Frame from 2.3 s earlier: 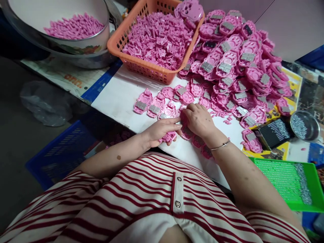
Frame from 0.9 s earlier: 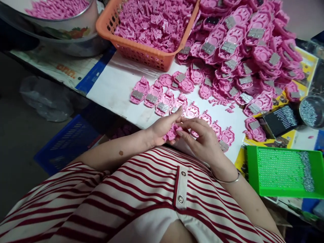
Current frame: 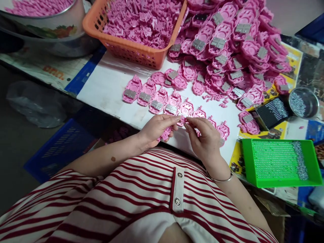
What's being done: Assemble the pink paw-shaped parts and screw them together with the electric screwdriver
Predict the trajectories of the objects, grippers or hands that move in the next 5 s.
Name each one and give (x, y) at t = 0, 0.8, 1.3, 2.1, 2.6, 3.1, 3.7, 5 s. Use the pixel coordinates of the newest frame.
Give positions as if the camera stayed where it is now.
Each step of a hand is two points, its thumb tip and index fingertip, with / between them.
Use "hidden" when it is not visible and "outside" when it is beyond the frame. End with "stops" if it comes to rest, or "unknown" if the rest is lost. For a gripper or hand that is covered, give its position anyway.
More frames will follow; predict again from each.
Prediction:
handful of small pink plastic pieces: (165, 135) (167, 133) (177, 124) hidden hidden hidden hidden hidden
left hand: (183, 116)/(180, 124) (183, 115)/(181, 121) (184, 126)/(187, 119) (180, 128)/(184, 117) stops
right hand: (186, 125)/(184, 119) (185, 124)/(185, 119) (199, 104)/(195, 101) (189, 111)/(189, 114) (192, 109)/(191, 111) (192, 112)/(191, 114) (193, 110)/(187, 106) (192, 112)/(192, 114)

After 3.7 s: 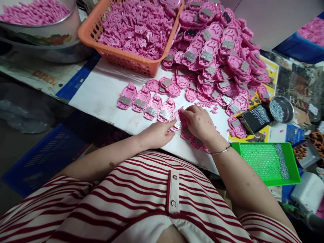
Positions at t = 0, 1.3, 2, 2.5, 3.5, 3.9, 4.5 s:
left hand: (173, 132)/(176, 120) (174, 131)/(177, 119) (177, 107)/(183, 126) (182, 126)/(180, 130) (181, 139)/(189, 137) stops
right hand: (186, 115)/(180, 111) (185, 117)/(185, 119) (167, 133)/(166, 129) (182, 130)/(183, 124) (196, 122)/(191, 117) (196, 125)/(191, 123) (195, 124)/(191, 121)

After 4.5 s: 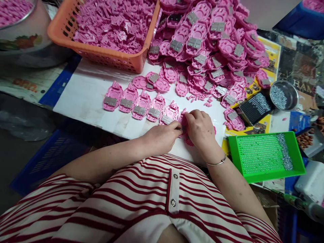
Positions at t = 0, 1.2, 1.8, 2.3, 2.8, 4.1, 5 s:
handful of small pink plastic pieces: hidden hidden hidden (164, 132) hidden (176, 156) hidden
left hand: (174, 136)/(182, 134) (174, 135)/(180, 133) (173, 134)/(180, 133) (176, 115)/(181, 117) unknown
right hand: (188, 119)/(184, 116) (186, 122)/(184, 118) (186, 122)/(183, 117) (172, 148)/(175, 132) (176, 147)/(175, 142) (202, 152)/(199, 145) (198, 127)/(193, 122)

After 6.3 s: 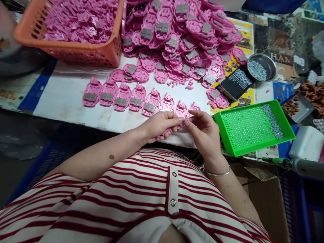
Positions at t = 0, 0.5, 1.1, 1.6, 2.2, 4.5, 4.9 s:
grey electric screwdriver: (308, 169) (308, 169) (308, 169) (308, 169) (308, 169) hidden (317, 174)
pink paw-shaped shell with metal plate: (194, 111) (194, 111) (194, 118) (193, 118) (193, 118) (196, 118) (200, 125)
left hand: (184, 116)/(179, 125) (185, 119)/(181, 126) (189, 133)/(189, 131) (186, 129)/(189, 127) (186, 129)/(189, 127) (205, 120)/(195, 105) (202, 135)/(204, 121)
right hand: (184, 120)/(186, 113) (187, 125)/(186, 121) (202, 111)/(198, 106) (200, 112)/(193, 107) (200, 113)/(194, 110) unknown

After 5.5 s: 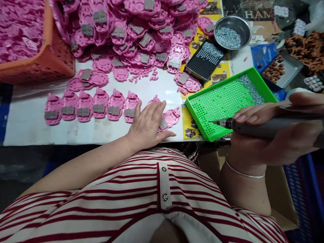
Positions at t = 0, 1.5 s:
grey electric screwdriver: (278, 128) (281, 140)
pink paw-shaped shell with metal plate: (154, 103) (165, 106)
left hand: (174, 132)/(166, 102) (168, 107)/(166, 106)
right hand: (296, 118)/(290, 98) (310, 139)/(299, 120)

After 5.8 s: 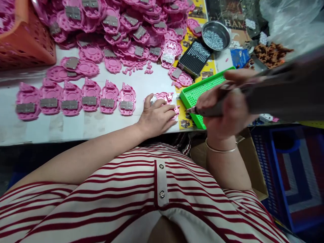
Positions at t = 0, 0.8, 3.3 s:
grey electric screwdriver: (266, 95) (286, 113) hidden
pink paw-shaped shell with metal plate: (173, 113) (174, 120) (175, 118)
left hand: (176, 119)/(175, 116) (175, 128)/(177, 121) (176, 124)/(175, 117)
right hand: (222, 93)/(212, 81) (245, 108)/(244, 95) unknown

